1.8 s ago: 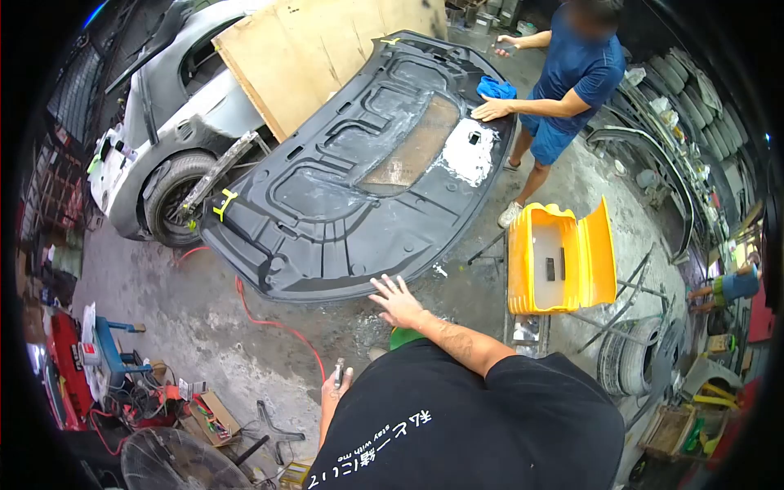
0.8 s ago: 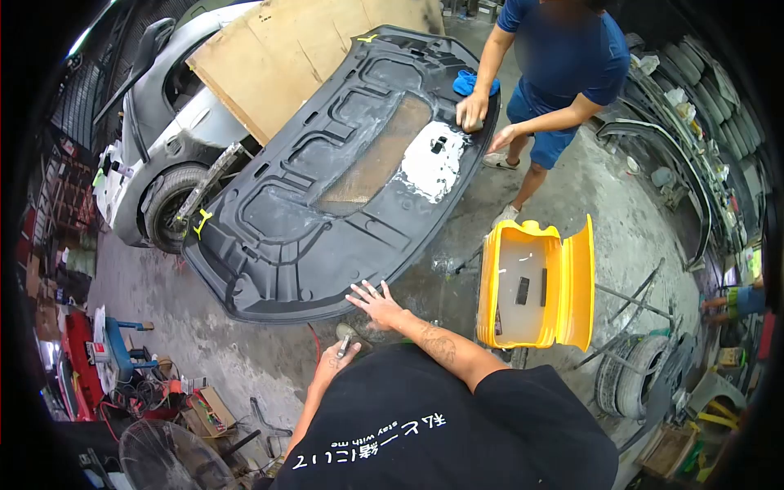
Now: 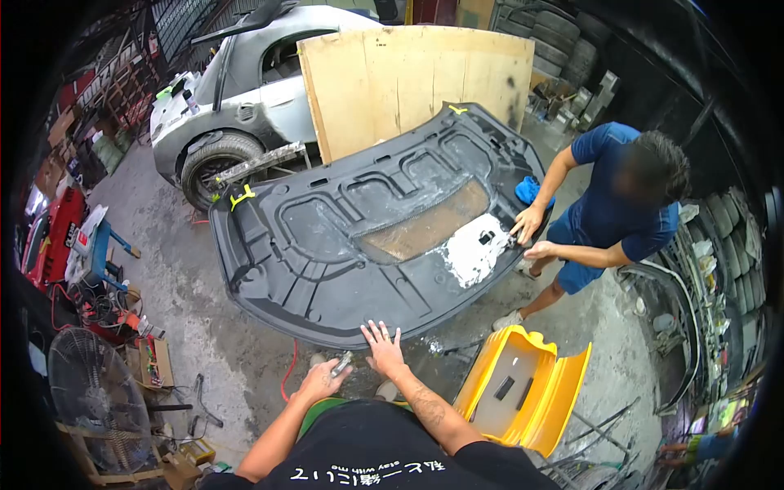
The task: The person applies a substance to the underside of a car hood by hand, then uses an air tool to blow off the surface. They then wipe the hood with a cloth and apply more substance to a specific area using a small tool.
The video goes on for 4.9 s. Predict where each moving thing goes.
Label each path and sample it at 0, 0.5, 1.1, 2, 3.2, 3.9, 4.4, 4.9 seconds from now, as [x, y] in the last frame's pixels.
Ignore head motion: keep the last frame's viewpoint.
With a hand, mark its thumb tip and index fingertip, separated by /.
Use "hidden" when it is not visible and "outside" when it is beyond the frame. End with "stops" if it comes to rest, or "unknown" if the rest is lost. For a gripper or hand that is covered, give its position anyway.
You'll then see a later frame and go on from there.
metal air blow gun with red hose: [341, 365] [283, 325] [324, 345] [296, 336] [317, 290] [352, 295] [291, 296] [278, 296]
left hand: [349, 368]/[341, 367] [297, 323]/[287, 340] [336, 339]/[325, 356] [309, 332]/[301, 342] [317, 290]/[312, 291] [346, 293]/[346, 292] [291, 296]/[286, 296] [284, 297]/[285, 299]
right hand: [369, 357]/[361, 323] [376, 342]/[364, 312] [361, 350]/[371, 315] [354, 323]/[355, 303] [347, 292]/[369, 279] [363, 287]/[374, 272] [334, 294]/[344, 276] [341, 300]/[356, 283]

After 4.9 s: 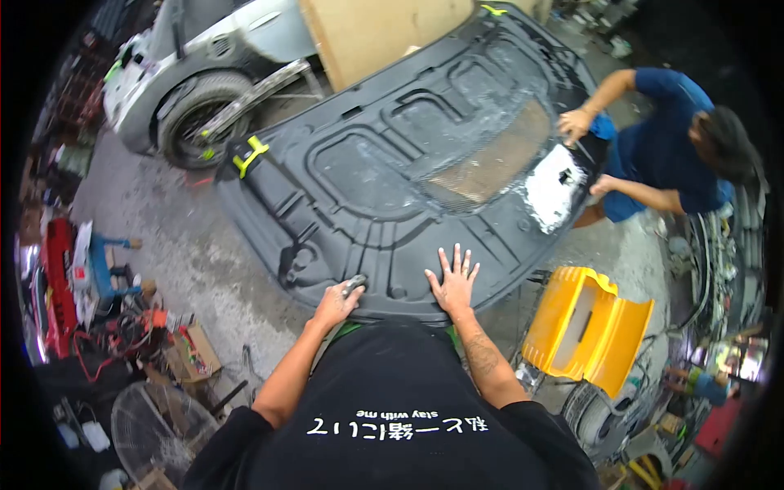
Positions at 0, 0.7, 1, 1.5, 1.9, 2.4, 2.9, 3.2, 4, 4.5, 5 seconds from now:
metal air blow gun with red hose: [353, 285] [345, 278] [351, 277] [380, 283] [340, 285] [334, 279] [395, 285] [371, 277] [388, 273] [379, 267] [364, 288]
left hand: [364, 288]/[361, 285] [357, 277]/[355, 290] [363, 274]/[356, 285] [379, 284]/[372, 281] [348, 285]/[339, 285] [343, 278]/[338, 279] [396, 287]/[389, 282] [375, 278]/[367, 276] [395, 274]/[385, 274] [381, 272]/[374, 269] [371, 287]/[364, 287]

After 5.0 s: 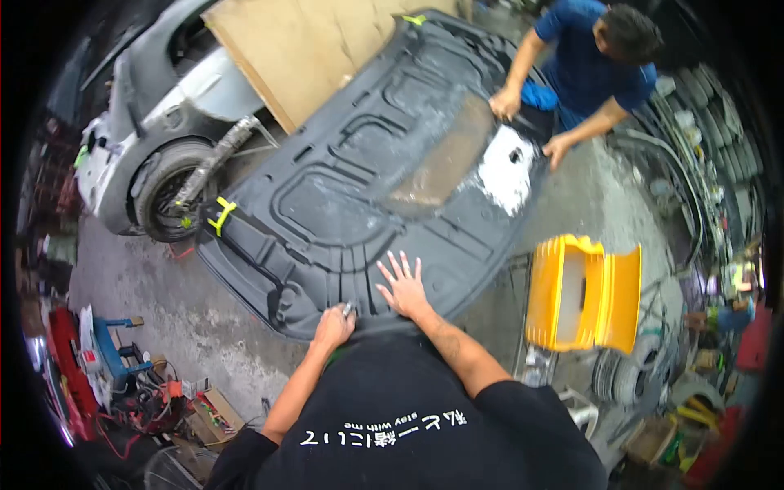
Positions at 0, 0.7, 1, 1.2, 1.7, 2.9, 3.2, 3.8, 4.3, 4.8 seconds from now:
metal air blow gun with red hose: [347, 311] [368, 291] [340, 303] [340, 310] [343, 309] [346, 309] [356, 298] [355, 298] [397, 305] [397, 318]
left hand: [352, 308]/[346, 310] [372, 291]/[362, 294] [347, 302]/[340, 305] [348, 309]/[341, 313] [353, 310]/[346, 312] [352, 308]/[346, 311] [359, 297]/[352, 303] [364, 298]/[359, 297] [406, 304]/[401, 305] [402, 313]/[394, 317]
right hand: [378, 284]/[380, 259] [375, 293]/[375, 267] [398, 287]/[400, 262] [444, 286]/[458, 265] [448, 281]/[454, 259] [383, 292]/[379, 267] [381, 284]/[383, 258] [371, 301]/[367, 277] [405, 302]/[399, 278] [438, 297]/[431, 276]

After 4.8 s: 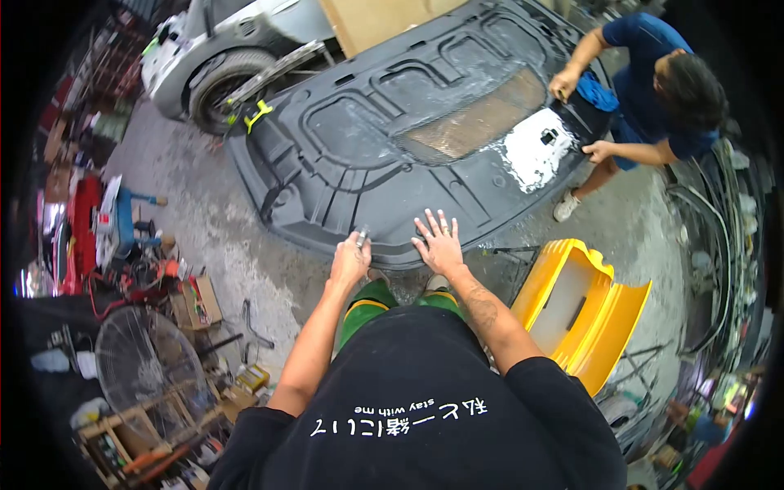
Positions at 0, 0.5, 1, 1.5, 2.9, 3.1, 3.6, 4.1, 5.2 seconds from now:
metal air blow gun with red hose: [361, 240] [347, 289] [324, 255] [257, 212] [282, 222] [278, 229] [321, 211] [393, 193] [369, 227]
left hand: [367, 237]/[360, 238] [355, 284]/[348, 284] [327, 253]/[322, 255] [258, 214]/[258, 215] [282, 228]/[284, 231] [282, 231]/[284, 233] [324, 214]/[323, 214] [399, 195]/[387, 196] [375, 226]/[367, 228]
right hand: [414, 239]/[416, 217] [415, 206]/[420, 205] [368, 238]/[369, 213] [347, 215]/[356, 193] [293, 217]/[292, 197] [309, 231]/[313, 211] [350, 225]/[352, 205] [419, 197]/[427, 177] [483, 117]/[487, 121]

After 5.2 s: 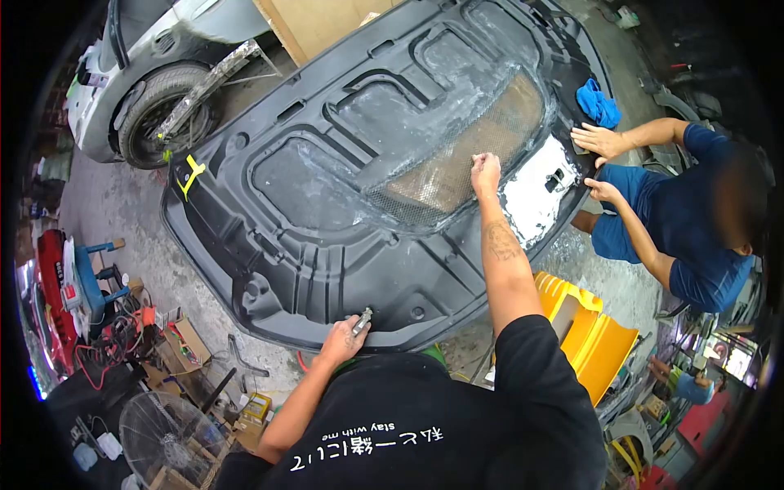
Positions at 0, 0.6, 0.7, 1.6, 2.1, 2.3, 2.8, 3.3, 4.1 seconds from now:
metal air blow gun with red hose: [361, 322] [353, 312] [352, 311] [345, 245] [365, 228] [364, 227] [353, 204] [357, 183] [382, 147]
left hand: [368, 322]/[359, 323] [361, 312]/[350, 314] [363, 309]/[350, 309] [338, 247]/[334, 242] [355, 230]/[353, 226] [355, 226]/[353, 225] [347, 205]/[343, 201] [363, 184]/[349, 182] [382, 152]/[376, 145]
right hand: [475, 152]/[479, 156] [499, 313]/[501, 318] [481, 338]/[483, 344] [391, 225]/[404, 197] [370, 209]/[398, 167] [367, 205]/[394, 163] unknown

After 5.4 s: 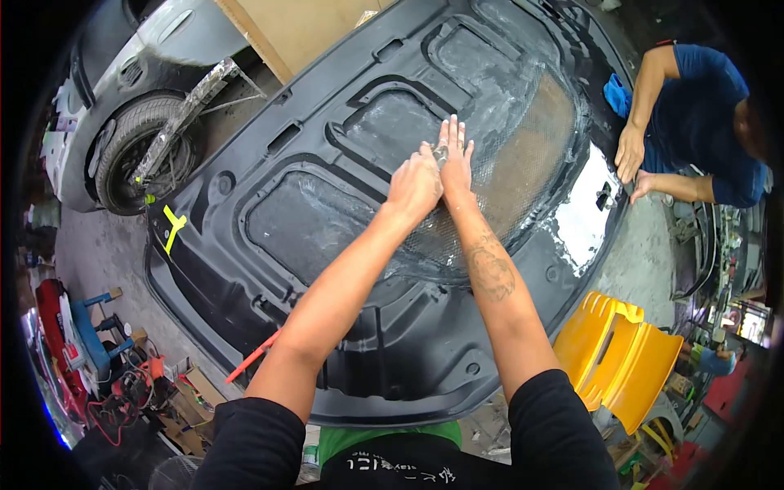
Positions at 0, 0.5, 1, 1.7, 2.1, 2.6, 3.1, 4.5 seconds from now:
metal air blow gun with red hose: [437, 156] [451, 147] [454, 126] [352, 196] [269, 204] [262, 172] [265, 165] [269, 162]
left hand: [432, 159]/[424, 156] [441, 151]/[437, 149] [446, 130]/[442, 123] [357, 197]/[346, 203] [270, 170]/[284, 177] [264, 142]/[278, 153] [270, 137]/[281, 152] [272, 134]/[285, 143]
right hand: [427, 143]/[446, 119] [444, 119]/[454, 93] [446, 121]/[453, 94] [402, 132]/[409, 105] [294, 143]/[303, 113] [282, 118]/[286, 107] [278, 131]/[280, 116] [352, 94]/[386, 85]

